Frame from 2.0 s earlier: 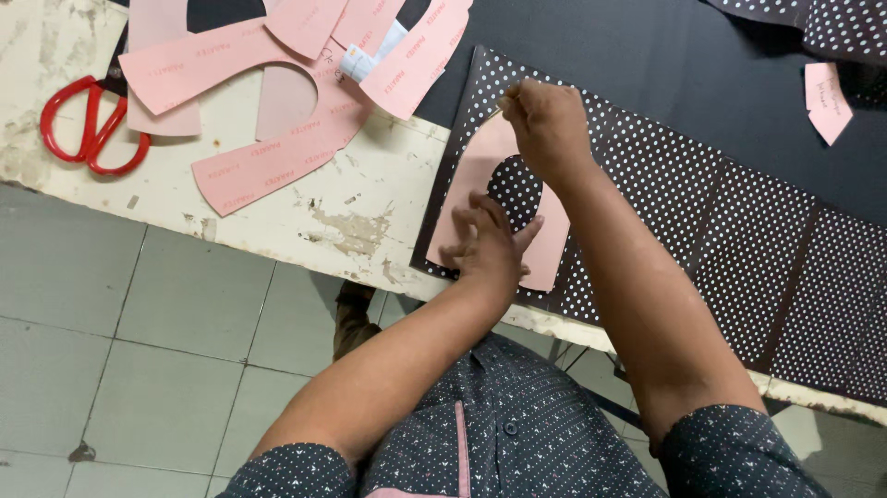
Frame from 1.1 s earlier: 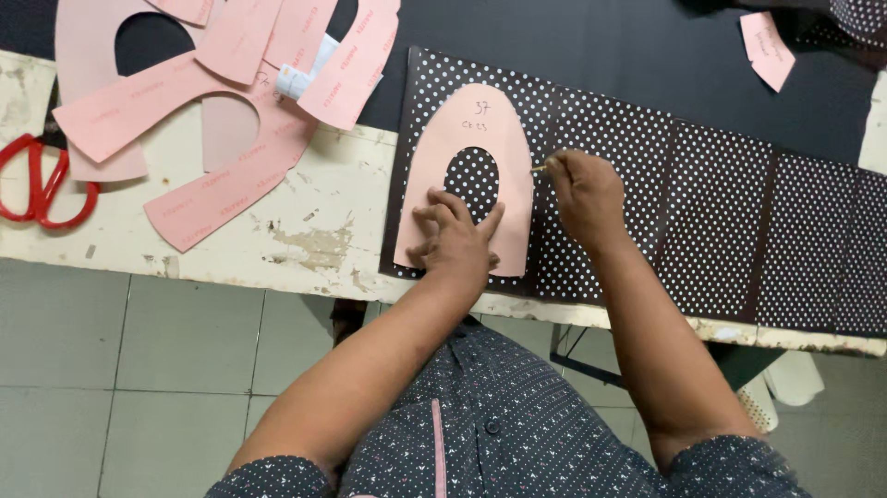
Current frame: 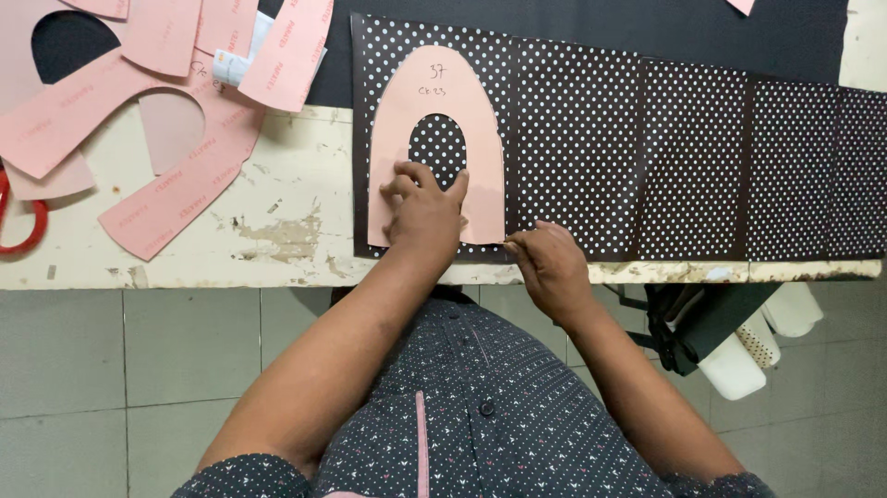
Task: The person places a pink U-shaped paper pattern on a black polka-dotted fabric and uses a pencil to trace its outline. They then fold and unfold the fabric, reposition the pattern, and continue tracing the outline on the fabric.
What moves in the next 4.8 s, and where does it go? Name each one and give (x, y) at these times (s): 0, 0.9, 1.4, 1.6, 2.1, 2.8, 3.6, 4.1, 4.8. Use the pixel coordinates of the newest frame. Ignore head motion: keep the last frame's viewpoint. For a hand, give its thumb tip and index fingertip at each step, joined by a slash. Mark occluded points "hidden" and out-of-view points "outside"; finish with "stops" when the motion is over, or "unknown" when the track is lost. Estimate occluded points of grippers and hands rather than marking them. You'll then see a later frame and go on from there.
small yellowish pencil: (511, 242) (482, 226) (470, 229) (470, 220) (483, 208) (478, 151) (418, 123) (418, 227) (358, 256)
left hand: (464, 220)/(464, 172) (461, 220)/(418, 163) (458, 219)/(414, 166) (460, 219)/(414, 166) (468, 226)/(418, 164) (473, 228)/(434, 161) (429, 216)/(423, 175) (385, 226)/(396, 192) (354, 214)/(372, 191)
right hand: (508, 245)/(512, 242) (480, 231)/(489, 230) (475, 226)/(480, 223) (474, 223)/(479, 220) (484, 215)/(485, 210) (479, 152)/(484, 150) (418, 125)/(420, 122) (423, 232)/(423, 228) (362, 260)/(362, 253)

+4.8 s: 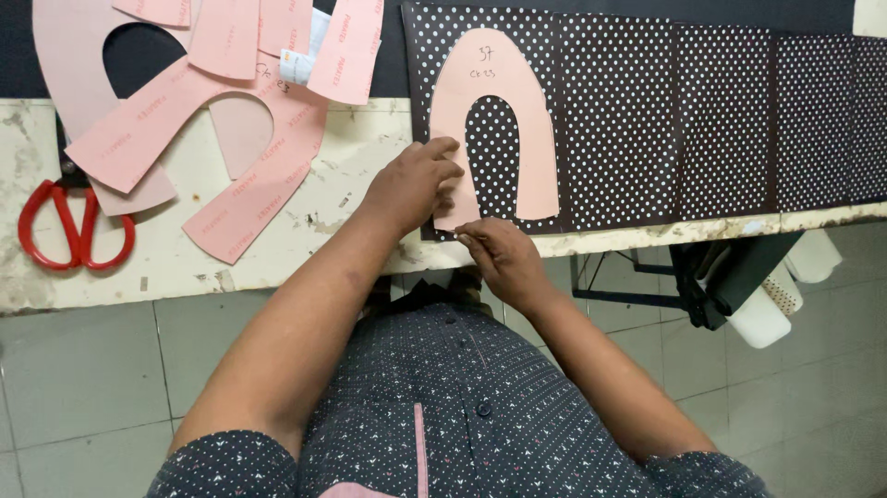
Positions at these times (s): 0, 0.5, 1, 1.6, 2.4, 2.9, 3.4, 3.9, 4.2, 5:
pink U-shaped paper pattern marked 37: (489, 82) (485, 81) (575, 45) (652, 191) (570, 162) stops
small yellowish pencil: (460, 235) hidden hidden hidden (687, 94) hidden hidden hidden hidden hidden
left hand: (442, 199)/(457, 176) (443, 200)/(452, 172) (433, 197)/(431, 158) (539, 185)/(527, 160) (576, 175)/(556, 118) (568, 171)/(558, 130) (569, 159)/(558, 117) (570, 158)/(560, 117) (572, 158)/(558, 116) (577, 163)/(558, 120)
right hand: (464, 238)/(463, 232) (525, 194)/(519, 193) (635, 170)/(632, 162) (765, 126)/(820, 79) (660, 107)/(677, 82) (651, 142)/(659, 93) (652, 137)/(660, 100) stops

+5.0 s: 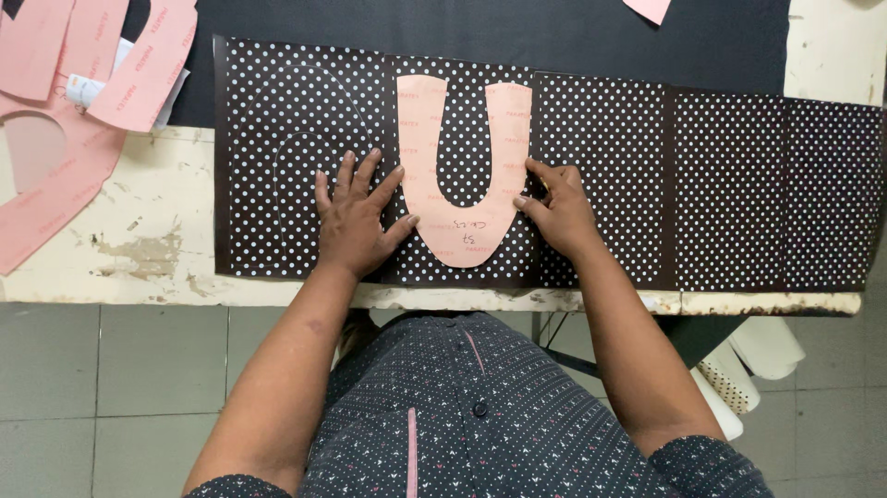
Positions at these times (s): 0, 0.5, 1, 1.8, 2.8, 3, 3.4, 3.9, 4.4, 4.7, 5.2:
right hand: (517, 203)/(529, 163) (518, 204)/(530, 164) (519, 204)/(532, 165) (518, 204)/(531, 165) (518, 205)/(530, 166) (516, 207)/(530, 164) (498, 216)/(533, 165) (498, 215)/(534, 160) (503, 215)/(534, 162) (530, 201)/(529, 157) (512, 209)/(533, 158)

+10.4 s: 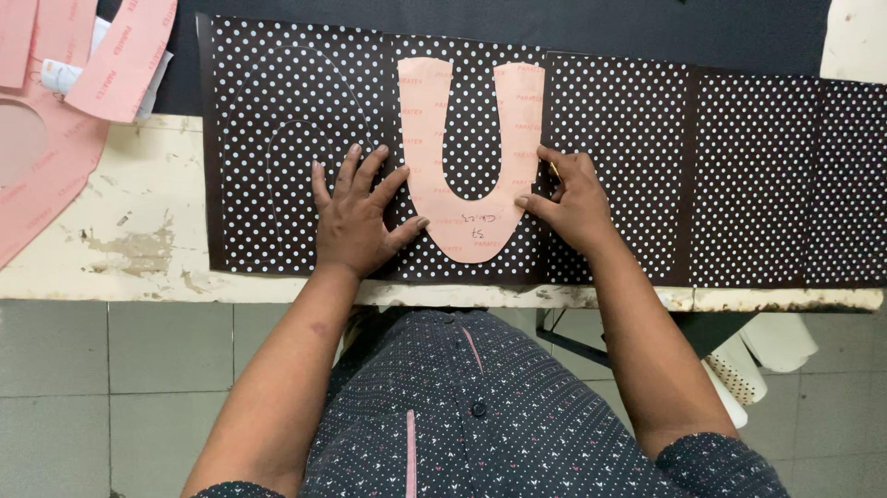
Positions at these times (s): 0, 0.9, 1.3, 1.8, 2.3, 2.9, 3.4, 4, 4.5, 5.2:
pink U-shaped paper pattern marked 37: (471, 213) (473, 212) (469, 214) (462, 214) (458, 207) (468, 205) (457, 211) (452, 212) (458, 206) (458, 206)
small yellowish pencil: (553, 169) (554, 169) hidden hidden hidden (453, 111) (518, 143) (512, 143) (412, 142) (391, 159)
left hand: (427, 225)/(406, 173) (428, 224)/(406, 173) (425, 221)/(404, 172) (419, 222)/(415, 189) (429, 203)/(407, 157) (439, 209)/(411, 158) (413, 213)/(400, 163) (419, 224)/(403, 178) (439, 219)/(411, 174) (442, 213)/(439, 203)
right hand: (521, 204)/(542, 150) (522, 204)/(543, 151) (519, 203)/(541, 151) (506, 202)/(533, 154) (497, 163)/(512, 139) (446, 111)/(455, 115) (496, 160)/(514, 117) (492, 164)/(511, 121) (413, 147)/(419, 147) (385, 164)/(394, 163)

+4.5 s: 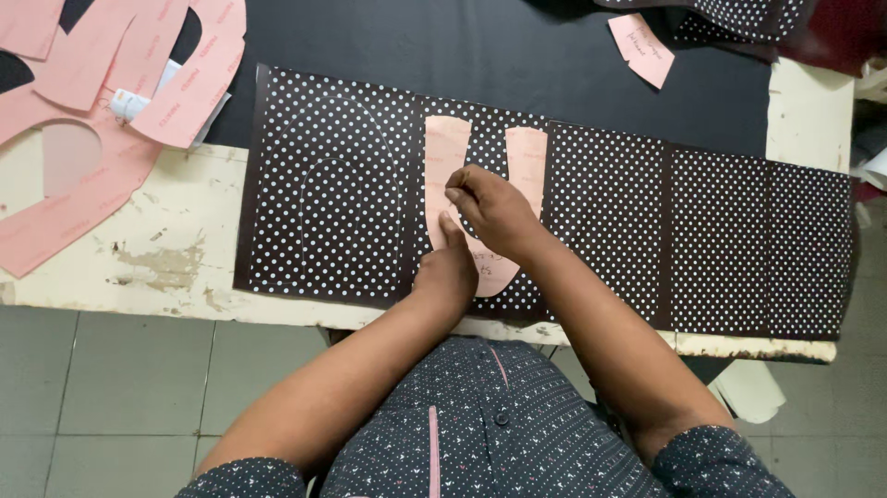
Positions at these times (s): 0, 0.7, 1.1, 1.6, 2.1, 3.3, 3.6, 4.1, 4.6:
small yellowish pencil: (450, 190) (428, 203) (427, 103) (441, 95) (472, 114) (510, 155) (506, 123) (535, 119) (539, 198)
left hand: (460, 261)/(436, 219) (464, 255)/(460, 246) (453, 228)/(450, 203) (439, 261)/(441, 158) (438, 265)/(441, 153) (463, 207)/(480, 167) (467, 212)/(499, 170) (460, 218)/(496, 173) (457, 212)/(493, 176)
right hand: (452, 194)/(455, 194) (423, 208)/(429, 207) (414, 104)/(418, 99) (432, 91)/(438, 88) (467, 109)/(470, 106) (508, 153)/(511, 154) (502, 118)/(505, 117) (530, 113)/(533, 113) (538, 200)/(539, 199)

